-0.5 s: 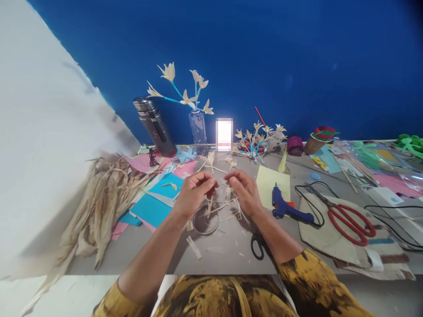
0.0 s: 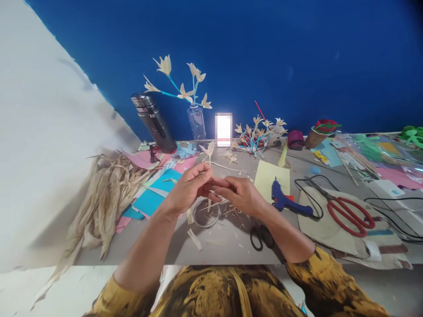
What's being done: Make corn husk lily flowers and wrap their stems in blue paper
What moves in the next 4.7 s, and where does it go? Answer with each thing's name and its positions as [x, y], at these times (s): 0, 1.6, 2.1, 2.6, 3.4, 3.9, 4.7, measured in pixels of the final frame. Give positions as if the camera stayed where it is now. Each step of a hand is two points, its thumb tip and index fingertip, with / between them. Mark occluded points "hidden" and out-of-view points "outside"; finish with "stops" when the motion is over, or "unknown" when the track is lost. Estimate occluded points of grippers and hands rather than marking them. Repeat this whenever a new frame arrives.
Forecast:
corn husk lily flower on a thin stem: [208, 151] [165, 156] [210, 187] [142, 149] [225, 158] [243, 139] [242, 146]
left hand: [214, 171]/[208, 178] [182, 178]/[178, 180] [208, 215]/[202, 226] [172, 168]/[170, 172] [218, 179]/[219, 181] [214, 172]/[216, 180] [208, 149]/[206, 159]

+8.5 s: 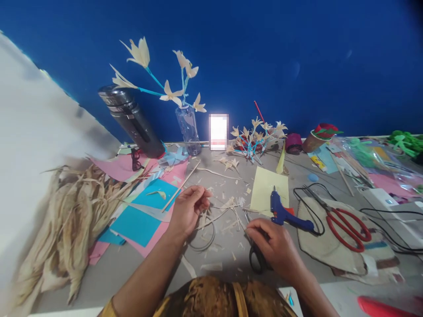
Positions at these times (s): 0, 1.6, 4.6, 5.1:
thin piece of craft wire: [210, 194] [217, 121] [252, 132] [263, 162]
left hand: [206, 189]/[206, 195] [224, 140]/[226, 140] [251, 132]/[253, 135] [264, 163]/[260, 166]

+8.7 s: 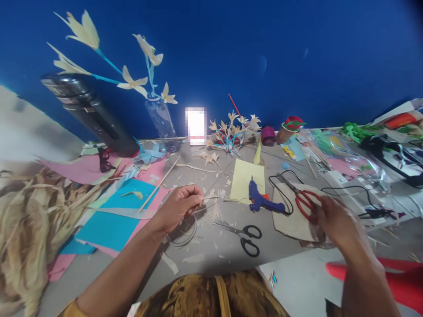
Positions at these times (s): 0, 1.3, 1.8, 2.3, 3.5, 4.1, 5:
large red-handled scissors: [305, 201] [240, 229] [237, 229] [236, 229] [303, 197] [308, 207] [308, 207]
thin piece of craft wire: [211, 197] [210, 207] [211, 203] [215, 207] hidden [223, 200] [210, 186]
left hand: [204, 200]/[200, 203] [206, 210]/[205, 212] [206, 210]/[206, 212] [210, 216]/[211, 215] [192, 180]/[189, 183] [181, 173]/[181, 178] [226, 165]/[224, 168]
right hand: [316, 207]/[310, 203] [232, 243]/[238, 234] [226, 236]/[242, 238] [226, 238]/[239, 237] [294, 206]/[291, 207] [231, 202]/[230, 208] [216, 188]/[214, 195]

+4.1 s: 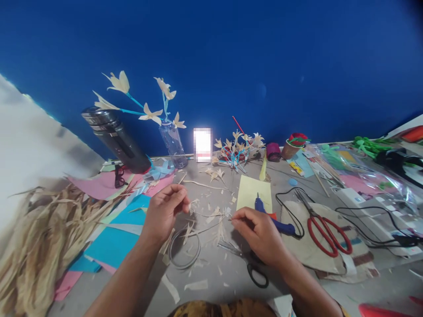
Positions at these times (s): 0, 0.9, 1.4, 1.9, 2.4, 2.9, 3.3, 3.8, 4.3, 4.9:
thin piece of craft wire: [227, 218] [215, 203] [212, 206] [222, 197] [231, 181] [230, 182] [228, 185] [226, 191] [223, 193] [223, 192]
left hand: [187, 190]/[187, 194] [231, 181]/[230, 183] [229, 181]/[228, 185] [190, 176]/[187, 174] [173, 180]/[171, 180] [175, 181]/[175, 182] [194, 181]/[192, 187] [213, 178]/[211, 183] [211, 177]/[205, 176] [211, 173]/[204, 174]
right hand: [236, 220]/[234, 227] [221, 206]/[218, 212] [217, 209]/[214, 214] [224, 201]/[223, 204] [233, 187]/[234, 194] [232, 187]/[233, 195] [230, 189]/[230, 197] [226, 191]/[227, 197] [223, 195]/[224, 202] [225, 196]/[224, 202]

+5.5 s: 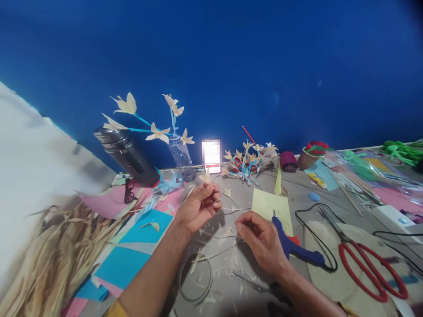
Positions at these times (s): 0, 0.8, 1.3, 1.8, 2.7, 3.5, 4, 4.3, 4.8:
corn husk lily flower on a thin stem: [206, 179] [214, 180] [209, 181] [211, 183] [218, 185] [226, 190] [229, 191] stops
left hand: [214, 187]/[211, 188] [219, 192]/[218, 188] [217, 192]/[215, 189] [220, 195]/[217, 191] [225, 196]/[220, 197] [232, 201]/[226, 201] [234, 203]/[227, 203] [235, 205]/[228, 205] [237, 203]/[234, 207]

